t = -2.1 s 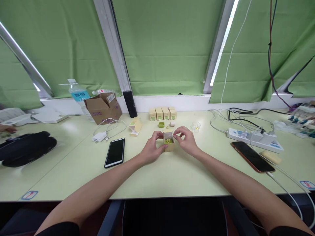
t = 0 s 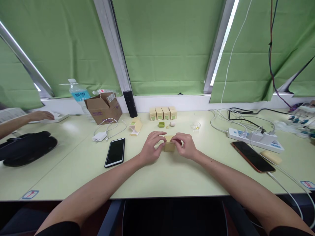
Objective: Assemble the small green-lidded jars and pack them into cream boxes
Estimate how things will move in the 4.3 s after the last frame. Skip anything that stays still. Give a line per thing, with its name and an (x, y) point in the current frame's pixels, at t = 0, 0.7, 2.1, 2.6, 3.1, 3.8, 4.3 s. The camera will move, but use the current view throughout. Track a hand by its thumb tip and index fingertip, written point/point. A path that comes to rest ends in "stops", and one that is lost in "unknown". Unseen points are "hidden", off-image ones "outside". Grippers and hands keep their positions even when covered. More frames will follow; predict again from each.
cream cardboard box: (169, 144) (168, 143) (181, 116) (180, 113) stops
left hand: (164, 143)/(166, 143) (160, 144)/(164, 135) (160, 144)/(165, 141) (161, 143)/(166, 141) (162, 144)/(166, 141) (157, 130)/(158, 133) (162, 128)/(161, 123)
right hand: (174, 142)/(172, 145) (172, 141)/(173, 146) (185, 117)/(183, 112) (178, 121)/(180, 117) unknown

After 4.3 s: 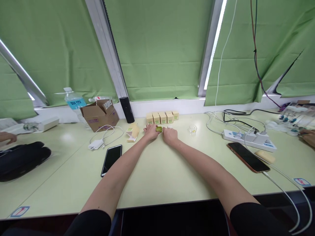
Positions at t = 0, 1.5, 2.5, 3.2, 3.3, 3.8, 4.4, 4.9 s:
green jar lid: (159, 129) (161, 139) (165, 144) (165, 146) (165, 146) (166, 147) (167, 146) (167, 143)
small yellow loop: hidden (173, 138) (167, 142) hidden hidden hidden hidden hidden
left hand: (159, 132)/(158, 128) (162, 145)/(160, 136) (163, 148)/(167, 137) (165, 150)/(169, 141) (165, 150)/(169, 141) (166, 151)/(170, 142) (166, 149)/(169, 141) (168, 146)/(166, 137)
right hand: (165, 135)/(164, 133) (171, 137)/(173, 136) (171, 142)/(167, 144) (171, 145)/(165, 148) (171, 145)/(166, 148) (172, 145)/(167, 150) (170, 146)/(166, 148) (169, 147)/(166, 139)

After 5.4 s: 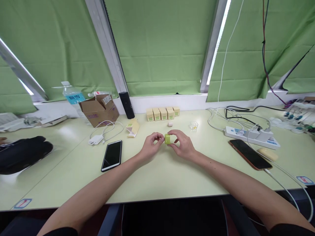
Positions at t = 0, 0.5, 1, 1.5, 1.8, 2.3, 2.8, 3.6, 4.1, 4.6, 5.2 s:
green jar lid: (168, 139) (168, 137) (166, 140) (165, 141) (165, 141) (165, 141) (157, 130) (157, 129) (160, 131) (162, 134) (162, 134)
small yellow loop: (163, 140) (164, 137) hidden hidden hidden hidden hidden hidden (155, 131) (156, 133) (157, 135)
small white insert: (170, 124) (170, 124) (170, 124) (170, 124) (170, 124) (170, 124) (170, 124) (168, 123) (167, 132) stops
left hand: (166, 138)/(164, 141) (164, 136)/(164, 135) (163, 141)/(169, 140) (163, 143)/(169, 142) (163, 143)/(168, 142) (163, 143)/(168, 141) (157, 132)/(159, 131) (157, 129)/(157, 127) (159, 131)/(159, 128) (161, 134)/(161, 129) (160, 135)/(162, 130)
right hand: (169, 143)/(167, 135) (171, 142)/(168, 134) (170, 141)/(166, 140) (170, 142)/(165, 142) (169, 143)/(164, 143) (170, 143)/(165, 144) (173, 140)/(170, 133) (168, 125)/(168, 123) (165, 131)/(165, 132) (165, 133)/(163, 135) (166, 132)/(164, 135)

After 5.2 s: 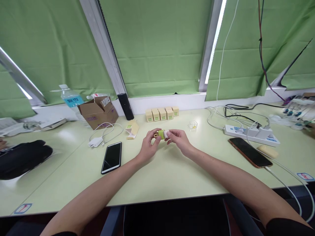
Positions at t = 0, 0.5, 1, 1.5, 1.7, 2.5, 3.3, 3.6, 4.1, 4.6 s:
small white insert: (166, 134) (166, 135) (166, 135) (164, 136) (163, 135) (162, 139) (163, 139) (163, 140) (163, 140) (165, 138)
left hand: (160, 136)/(161, 130) (160, 136)/(162, 129) (160, 136)/(161, 129) (163, 140)/(161, 128) (163, 138)/(159, 126) (165, 138)/(167, 134) (165, 139)/(166, 133) (167, 141)/(167, 136) (164, 139)/(166, 139) (163, 139)/(165, 137)
right hand: (165, 132)/(164, 135) (164, 134)/(162, 135) (163, 135)/(162, 137) (161, 135)/(159, 137) (160, 137)/(159, 137) (166, 140)/(162, 138) stops

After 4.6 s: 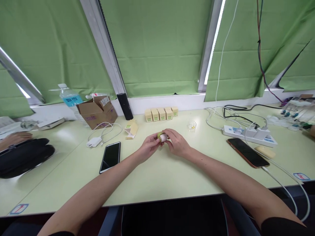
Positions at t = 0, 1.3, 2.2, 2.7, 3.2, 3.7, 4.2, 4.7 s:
green jar lid: (161, 136) (160, 137) (164, 141) (164, 141) (163, 140) (163, 142) (163, 141) (162, 143)
small clear jar: (192, 126) (166, 144) (165, 145) stops
cream cardboard box: (131, 128) (131, 128) (131, 128) (131, 128) (131, 128) (131, 128) (133, 126) (151, 115)
left hand: (162, 140)/(164, 137) (157, 140)/(164, 133) (160, 144)/(169, 136) (160, 139)/(161, 134) (163, 143)/(163, 140) (152, 134)/(152, 129) (137, 128)/(129, 120) (148, 126)/(146, 116)
right hand: (167, 140)/(161, 132) (163, 149)/(163, 142) (162, 152)/(161, 142) (162, 152)/(162, 142) (161, 152)/(164, 142) (162, 152)/(162, 139) (166, 146)/(164, 137) (168, 135)/(166, 127)

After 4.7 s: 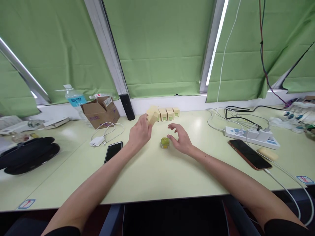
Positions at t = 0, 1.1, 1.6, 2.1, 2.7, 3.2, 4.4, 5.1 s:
green jar lid: (165, 141) (165, 141) (165, 141) (165, 141) (165, 141) (165, 141) (164, 141) (170, 127)
small clear jar: (165, 146) (165, 146) (165, 146) (165, 146) (165, 146) (165, 146) (165, 145) (168, 129)
cream cardboard box: (153, 115) (160, 125) (163, 125) (159, 125) (159, 127) (159, 127) (153, 133) (160, 139)
left hand: (150, 126)/(147, 117) (159, 137)/(159, 129) (164, 146)/(160, 124) (158, 137)/(156, 127) (158, 138)/(156, 129) (160, 137)/(156, 131) (155, 138)/(147, 125) (160, 141)/(162, 137)
right hand: (169, 135)/(167, 127) (166, 137)/(165, 130) (167, 132)/(169, 125) (166, 137)/(164, 130) (163, 140)/(165, 131) (164, 137)/(164, 132) (166, 147)/(165, 142) (170, 132)/(171, 124)

